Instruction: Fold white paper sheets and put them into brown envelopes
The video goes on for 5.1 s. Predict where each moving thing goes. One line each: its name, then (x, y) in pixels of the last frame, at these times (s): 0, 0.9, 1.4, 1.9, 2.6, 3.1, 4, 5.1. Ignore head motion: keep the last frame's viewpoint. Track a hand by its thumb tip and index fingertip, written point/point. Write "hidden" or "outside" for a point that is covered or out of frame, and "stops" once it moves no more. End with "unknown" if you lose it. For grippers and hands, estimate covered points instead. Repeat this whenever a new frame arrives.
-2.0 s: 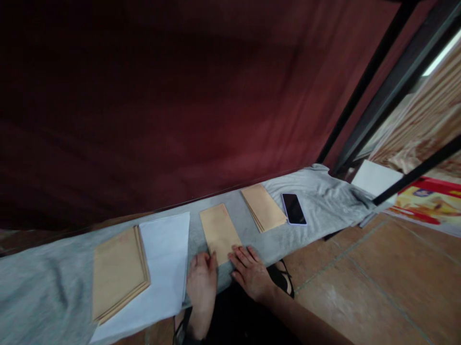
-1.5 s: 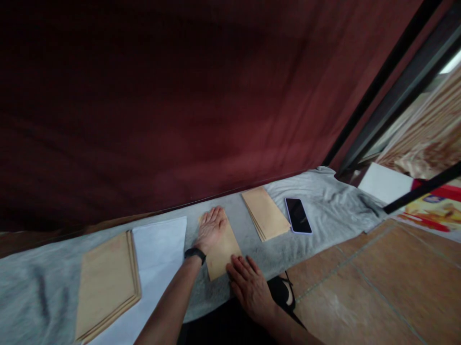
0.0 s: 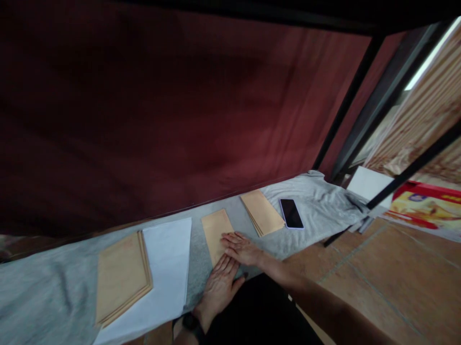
left hand: (242, 280)/(241, 261) (243, 278)/(245, 258) (240, 280)/(241, 262) (232, 270)/(234, 257) (228, 255)/(227, 255) (226, 267)/(232, 271) (228, 225)/(226, 215) (233, 282)/(230, 261)
right hand: (227, 253)/(220, 243) (224, 238)/(223, 226) (240, 267)/(232, 256) (241, 246)/(237, 253) (241, 259)/(230, 251) (238, 276)/(231, 260) (237, 277)/(229, 260) (242, 273)/(237, 254)

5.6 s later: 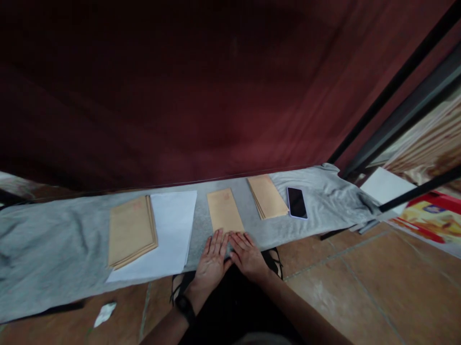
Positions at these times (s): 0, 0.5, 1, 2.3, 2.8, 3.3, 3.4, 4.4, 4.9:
brown envelope: (225, 212) (225, 213) (225, 213) (224, 212) (238, 206) (253, 199) (266, 194) stops
right hand: (233, 254)/(228, 238) (235, 251)/(231, 237) (240, 249)/(237, 234) (227, 251)/(226, 236) unknown

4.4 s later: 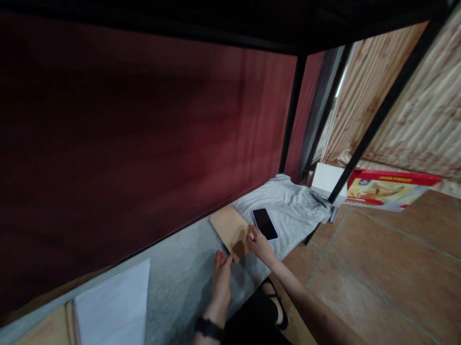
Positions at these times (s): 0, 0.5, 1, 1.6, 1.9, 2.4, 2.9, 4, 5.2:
white paper sheet: (115, 309) (115, 309) (115, 309) (115, 309) (115, 309) outside outside outside outside
left hand: (228, 257)/(222, 251) (237, 241)/(231, 236) unknown

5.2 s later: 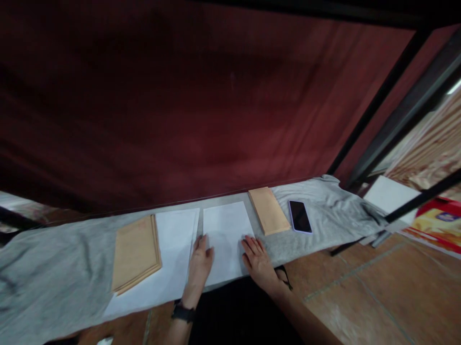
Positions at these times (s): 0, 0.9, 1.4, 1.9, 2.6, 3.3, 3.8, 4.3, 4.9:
white paper sheet: (227, 241) (230, 238) (227, 235) (226, 236) (228, 232) (228, 236) (228, 235) (230, 246) (233, 258)
left hand: (209, 247)/(208, 236) (230, 230)/(225, 219) (231, 266)/(231, 247) (221, 273)/(238, 258) (235, 266)/(231, 246) (224, 276)/(217, 254) (211, 276)/(221, 259) (207, 300)/(222, 281) (199, 288)/(218, 265)
right hand: (245, 255)/(240, 242) (239, 261)/(234, 247) (240, 261)/(234, 248) (243, 255)/(238, 243) (230, 265)/(226, 248) (256, 259)/(251, 244) (255, 266)/(249, 250) (271, 267)/(252, 257) (270, 269)/(254, 268)

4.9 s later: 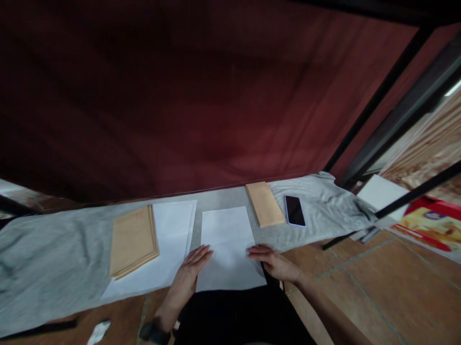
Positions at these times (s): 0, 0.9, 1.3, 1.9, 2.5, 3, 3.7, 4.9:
white paper sheet: (229, 247) (228, 249) (227, 239) (225, 228) (225, 227) (224, 227) (223, 227) (226, 225)
left hand: (195, 275)/(215, 254) (195, 272)/(215, 251) (197, 267)/(212, 254) (205, 240)/(201, 251) (203, 235)/(203, 243) (203, 235)/(199, 238) (203, 239)/(200, 236) (216, 231)/(217, 217)
right hand: (264, 259)/(249, 258) (231, 216)/(232, 207) (259, 245)/(246, 242) (252, 233)/(250, 238) (250, 229)/(250, 230) (250, 227)/(251, 222) (230, 237)/(232, 222) (215, 225)/(214, 216)

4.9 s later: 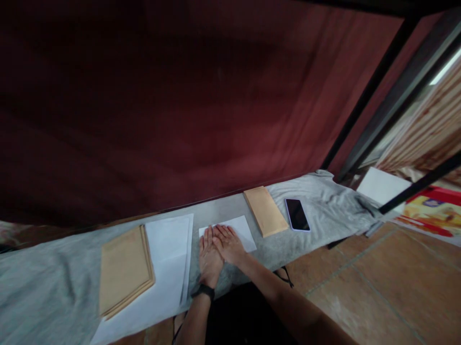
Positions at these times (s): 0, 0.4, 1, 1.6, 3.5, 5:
left hand: (216, 246)/(216, 230) (219, 241)/(214, 228) (221, 239)/(212, 229) (220, 252)/(209, 241) (207, 252)/(203, 243) unknown
right hand: (215, 240)/(212, 229) (227, 234)/(229, 222) (236, 236)/(241, 222) (236, 237)/(241, 222) (239, 244)/(243, 229) (240, 253)/(235, 240)

